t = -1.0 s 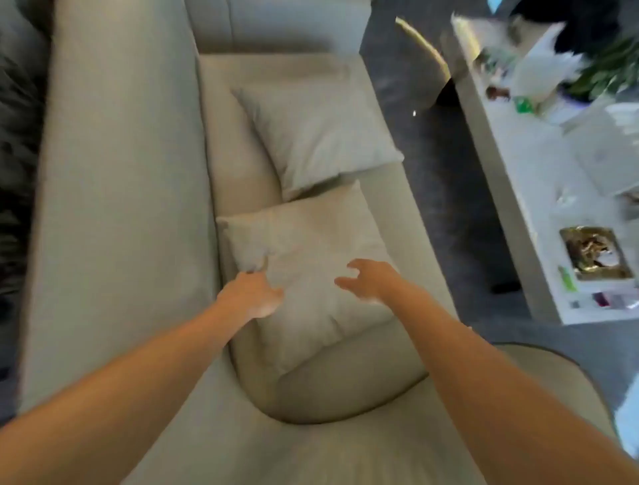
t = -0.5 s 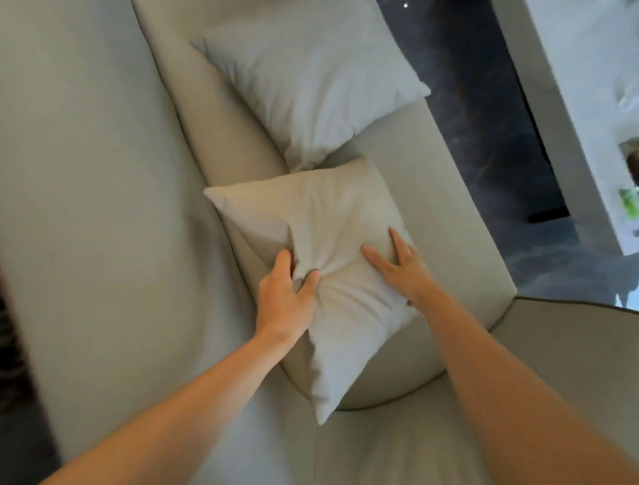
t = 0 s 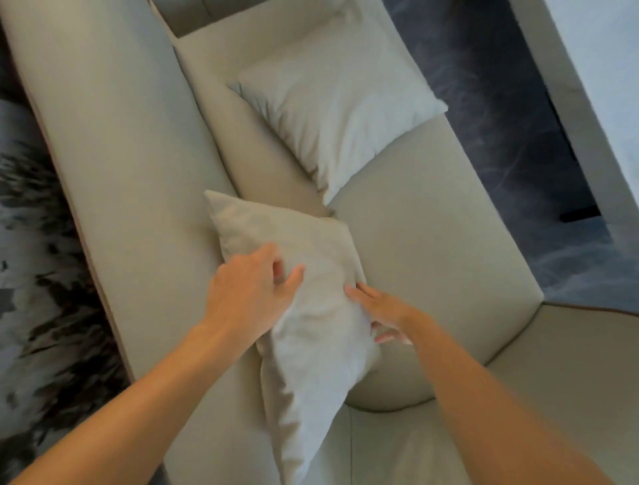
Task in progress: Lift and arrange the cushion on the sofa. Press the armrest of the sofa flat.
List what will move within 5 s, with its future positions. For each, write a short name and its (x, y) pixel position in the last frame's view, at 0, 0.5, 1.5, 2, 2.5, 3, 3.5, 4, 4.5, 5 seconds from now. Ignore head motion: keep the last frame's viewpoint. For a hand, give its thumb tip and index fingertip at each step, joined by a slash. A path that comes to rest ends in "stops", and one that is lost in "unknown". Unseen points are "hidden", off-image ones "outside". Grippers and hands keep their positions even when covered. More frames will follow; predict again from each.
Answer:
light grey square cushion: (305, 315) (306, 268) stops
light grey square cushion: (337, 100) (333, 104) (189, 73) (212, 111) stops
beige curved sofa: (399, 270) (399, 270) (399, 270) (399, 270) (399, 270) (416, 343) (408, 348) (373, 284) (325, 215) (328, 214)
left hand: (301, 266)/(272, 276) (324, 132)/(286, 148) (193, 90)/(150, 62) (197, 185)/(195, 184) outside outside outside outside (153, 374)/(113, 347) (148, 358)/(107, 335)
right hand: (342, 282)/(351, 290) (342, 125)/(364, 105) (227, 112)/(235, 123) (287, 214)/(288, 226) outside outside outside outside (256, 444)/(281, 386) (251, 421)/(274, 371)

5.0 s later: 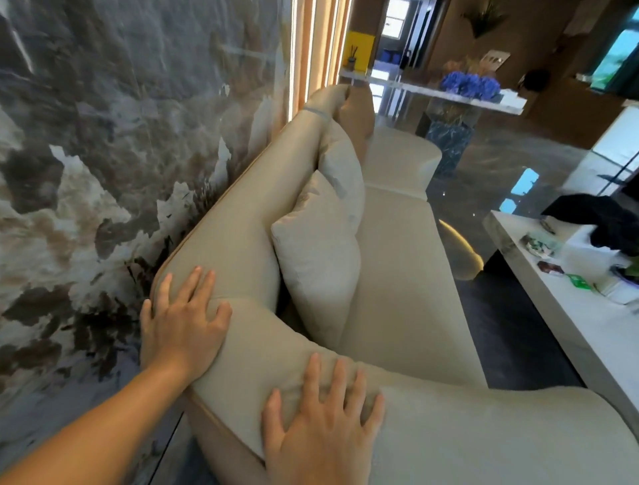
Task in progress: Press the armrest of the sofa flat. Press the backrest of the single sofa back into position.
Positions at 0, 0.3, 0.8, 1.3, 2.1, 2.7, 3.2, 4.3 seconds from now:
beige curved sofa: (374, 320) (384, 324) outside stops
left hand: (224, 299)/(209, 269) (223, 309)/(224, 288) unknown
right hand: (272, 406)/(308, 379) (273, 399)/(310, 365) unknown

